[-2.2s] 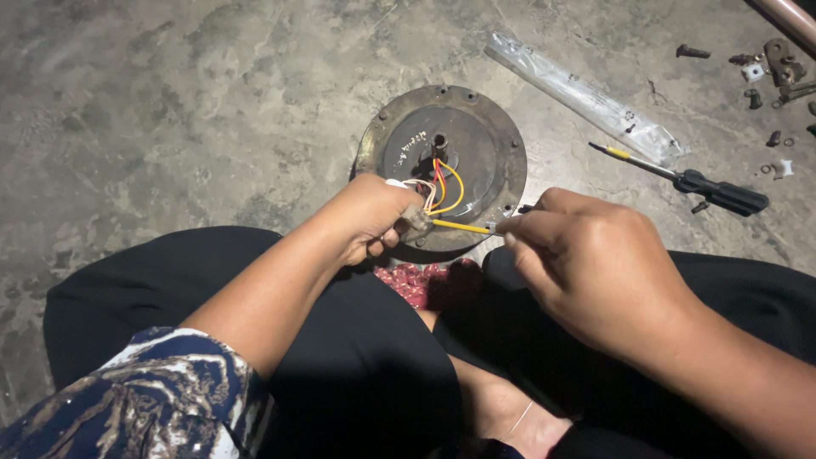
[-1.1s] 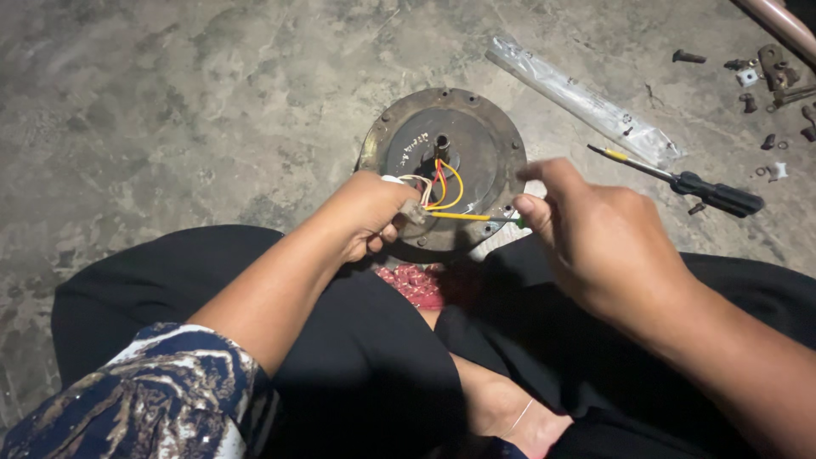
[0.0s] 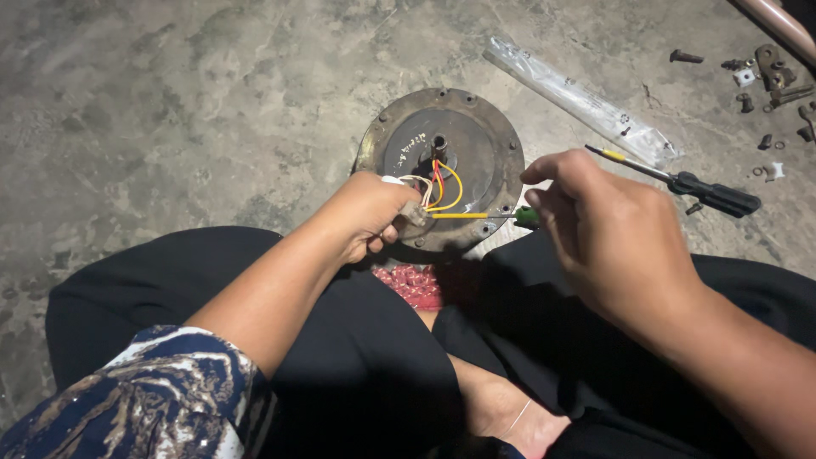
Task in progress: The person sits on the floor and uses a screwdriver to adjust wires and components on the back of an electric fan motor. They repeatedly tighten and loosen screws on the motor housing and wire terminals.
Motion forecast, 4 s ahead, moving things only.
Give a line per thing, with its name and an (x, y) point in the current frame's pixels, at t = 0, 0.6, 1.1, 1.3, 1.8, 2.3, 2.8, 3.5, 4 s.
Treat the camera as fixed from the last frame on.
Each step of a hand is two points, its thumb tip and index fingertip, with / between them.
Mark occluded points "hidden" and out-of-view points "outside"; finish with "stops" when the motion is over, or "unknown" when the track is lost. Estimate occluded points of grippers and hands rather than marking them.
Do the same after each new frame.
green-handled screwdriver with yellow shaft: (507, 217) (505, 219) (506, 217) (508, 213) (512, 155) (475, 160) (484, 169) (502, 163) (497, 190)
white capacitor with terminal block: (407, 203) (405, 200) (405, 203) (404, 202) (400, 206) (407, 217) (403, 224) (386, 187) (386, 189)
left hand: (418, 201)/(414, 210) (417, 194)/(415, 206) (420, 195)/(414, 209) (418, 197)/(415, 207) (417, 193)/(419, 202) (429, 203)/(422, 206) (424, 219)/(423, 219) (410, 180)/(413, 178) (404, 172)/(403, 179)
right hand: (536, 200)/(538, 172) (522, 216)/(529, 183) (520, 214)/(518, 181) (515, 224)/(518, 189) (508, 176)/(493, 187) (474, 183)/(471, 182) (484, 191)/(481, 189) (527, 186)/(511, 155) (525, 206)/(512, 181)

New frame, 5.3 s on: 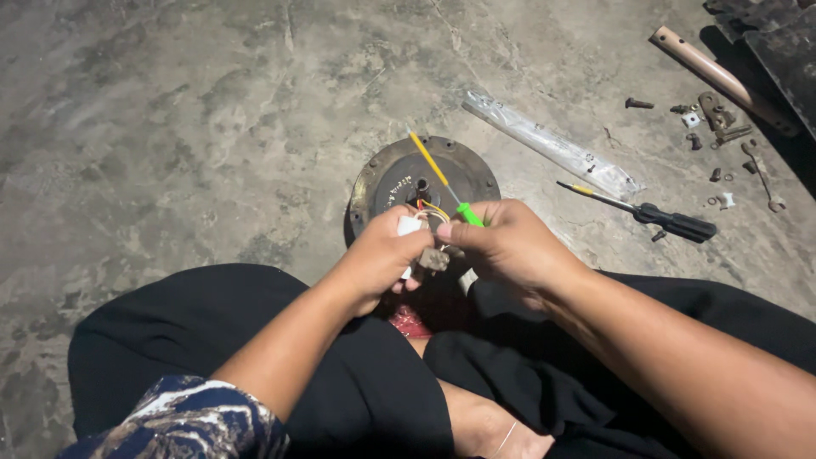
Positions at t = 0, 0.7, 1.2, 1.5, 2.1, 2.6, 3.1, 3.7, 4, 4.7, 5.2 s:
green-handled screwdriver with yellow shaft: (458, 200) (464, 193) (469, 191) (472, 191) (468, 191) (467, 192) (474, 188) (486, 218) (491, 191) (461, 215) (462, 207)
white capacitor with terminal block: (416, 244) (421, 247) (419, 268) (413, 260) (408, 243) (410, 232) (390, 244) (384, 237) (400, 245) (412, 246) (412, 240)
left hand: (434, 235)/(434, 232) (443, 234)/(443, 246) (436, 250)/(433, 267) (431, 243)/(430, 259) (430, 250)/(425, 238) (439, 241)/(426, 230) (412, 211)/(417, 224) (388, 201)/(398, 230) (398, 218)/(416, 239) (400, 195)/(415, 222) (398, 197)/(396, 212)
right hand: (441, 228)/(443, 243) (451, 221)/(450, 235) (454, 211)/(460, 230) (459, 210)/(468, 223) (455, 211)/(473, 226) (459, 216)/(462, 228) (470, 205)/(456, 220) (500, 235)/(492, 213) (460, 219)/(473, 221) (442, 236)/(447, 244) (441, 229)/(448, 238)

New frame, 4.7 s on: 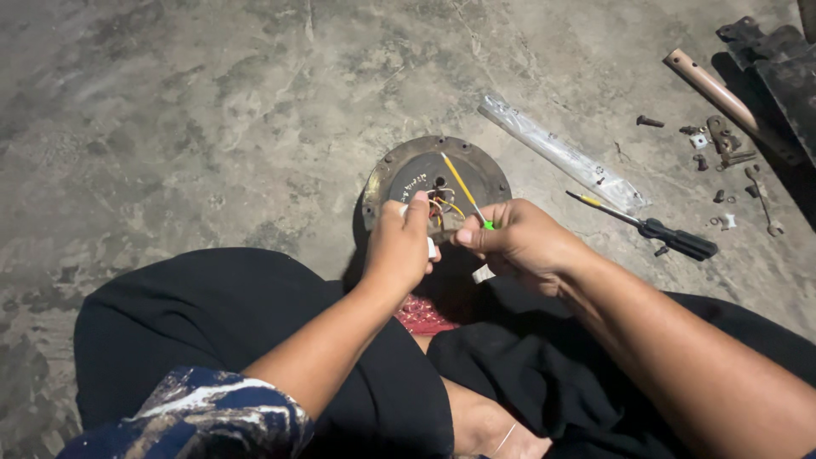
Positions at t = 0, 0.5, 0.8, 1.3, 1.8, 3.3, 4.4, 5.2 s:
green-handled screwdriver with yellow shaft: (481, 215) (482, 207) (482, 207) (478, 200) (483, 201) (508, 183) (501, 180) (486, 190)
white capacitor with terminal block: (427, 242) (428, 236) (427, 237) (425, 232) (405, 197) (413, 205) (363, 196) (408, 204)
left hand: (421, 190)/(431, 219) (420, 192)/(414, 207) (414, 196)/(420, 218) (411, 190)/(421, 213) (415, 186)/(404, 175) (399, 165)/(418, 191) (364, 149)/(381, 179) (401, 153)/(417, 179)
right hand: (461, 235)/(464, 243) (459, 228)/(466, 237) (461, 227)/(461, 233) (459, 228)/(461, 233) (460, 234)/(465, 234) (490, 211)/(485, 216) (468, 193)/(464, 195) (457, 202)/(453, 204)

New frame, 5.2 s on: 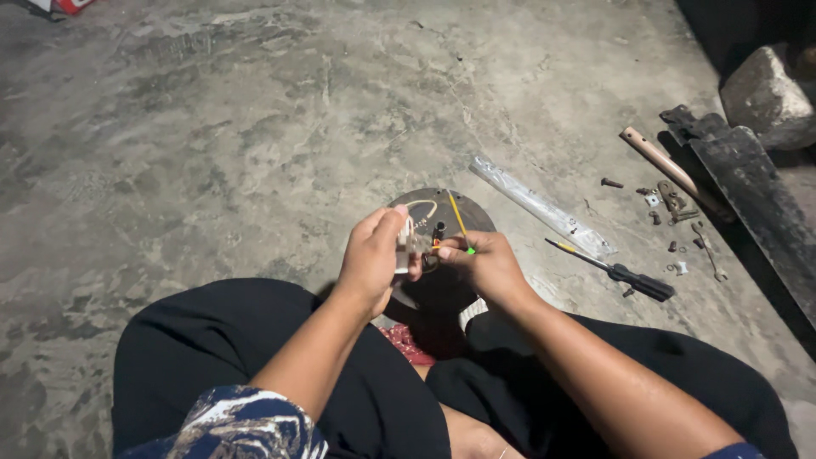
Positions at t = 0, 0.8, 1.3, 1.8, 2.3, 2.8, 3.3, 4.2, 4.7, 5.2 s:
green-handled screwdriver with yellow shaft: (467, 241) (450, 251) (446, 250) (446, 249) (449, 252) (461, 252) (479, 249) (527, 202) (481, 208) (512, 231)
white capacitor with terminal block: (404, 249) (389, 240) (396, 248) (395, 252) (398, 253) (397, 254) (391, 245) (400, 195) (415, 197) (370, 198)
left hand: (400, 206)/(412, 228) (384, 201)/(399, 215) (394, 210)/(406, 236) (398, 215)/(410, 239) (403, 220)/(413, 246) (407, 219)/(418, 249) (399, 209)/(409, 236) (396, 139)/(416, 160) (421, 154)/(424, 175) (390, 167)/(384, 188)
right hand: (442, 250)/(438, 252) (427, 258)/(420, 248) (424, 268)/(418, 264) (426, 274)/(425, 278) (429, 277)/(432, 282) (441, 282)/(441, 288) (454, 269)/(448, 271) (502, 222)/(504, 225) (453, 228)/(483, 235) (488, 249)/(484, 265)

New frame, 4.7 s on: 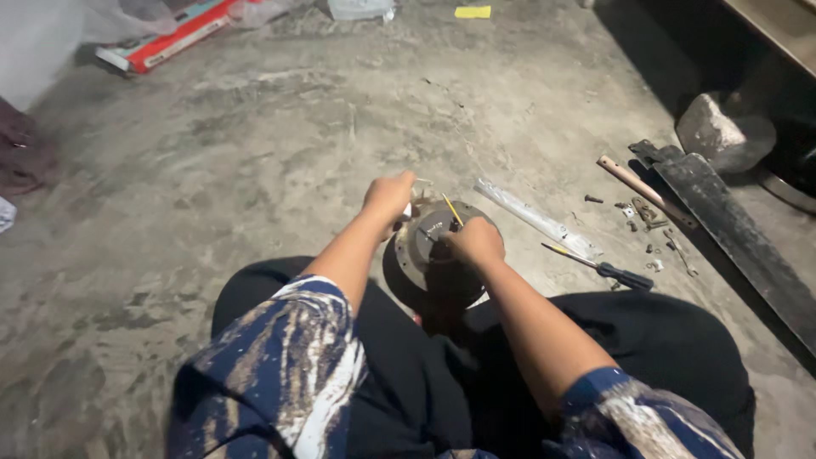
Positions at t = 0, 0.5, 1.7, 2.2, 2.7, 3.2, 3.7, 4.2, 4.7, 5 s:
green-handled screwdriver with yellow shaft: (460, 223) (485, 238) (484, 219) (481, 222) (462, 231) (493, 218) (484, 229) (482, 227) (482, 232) (495, 228)
white capacitor with terminal block: (408, 209) (373, 218) (334, 247) (352, 234) (342, 232) stops
round fan motor with wires: (441, 246) (437, 259) (420, 276) (420, 276) (423, 275) (417, 272) (424, 259) (421, 251) (424, 250) (429, 247)
left hand: (411, 179)/(414, 196) (388, 195)/(384, 213) (342, 249)/(338, 237) (359, 235)/(365, 212) (429, 271)/(426, 258) (422, 267)/(408, 255) (428, 247)/(411, 245) (431, 239)/(414, 241) (374, 216)/(374, 242) (375, 208)/(392, 232)
right hand: (439, 239)/(464, 245) (467, 253)/(466, 267) (465, 242)/(464, 245) (463, 247)/(460, 245) (442, 255)/(433, 233) (475, 229)/(475, 238) (455, 243)/(461, 248) (462, 235)/(465, 238) (464, 229)/(467, 252) (478, 224)/(489, 249)

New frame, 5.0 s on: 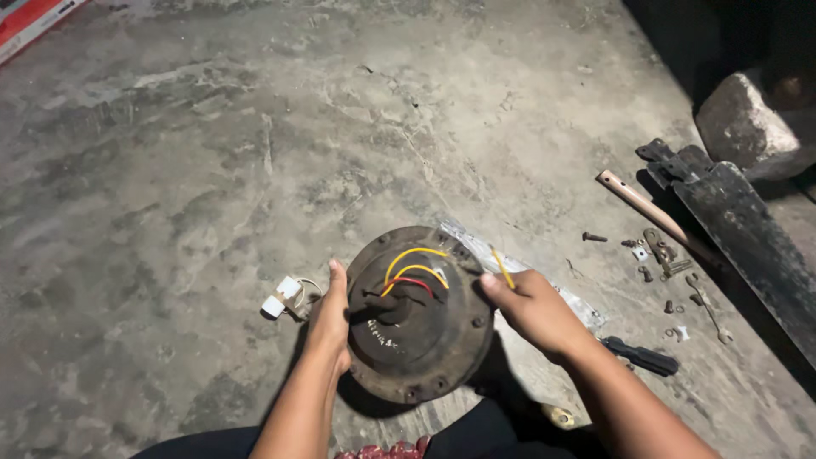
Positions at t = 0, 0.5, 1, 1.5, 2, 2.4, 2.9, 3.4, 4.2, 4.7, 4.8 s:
green-handled screwdriver with yellow shaft: (510, 283) (532, 270) (551, 252) (571, 267) (504, 275) (497, 277) (490, 290) (518, 260) (488, 267) (464, 273) (476, 257)
round fan motor with wires: (416, 314) (422, 289) (453, 288) (448, 278) (428, 315) (425, 319) (409, 315) (423, 292) (415, 299) (382, 348) (389, 326)
left hand: (331, 260)/(363, 277) (316, 243)/(340, 250) (302, 252)/(359, 245) (338, 277)/(347, 244) (353, 269)/(360, 289) (375, 270)/(343, 285) (408, 270)/(389, 284) (340, 258)/(358, 278) (363, 261)/(401, 255) (385, 284)/(424, 272) (377, 284)/(413, 269)
right hand: (486, 279)/(501, 312) (514, 258)/(501, 288) (533, 251)/(522, 268) (555, 254)/(527, 251) (490, 269)/(492, 297) (482, 277)/(497, 297) (472, 282)/(486, 317) (483, 259)/(482, 285) (450, 261)/(469, 287) (434, 282)/(427, 295) (447, 267)/(438, 284)

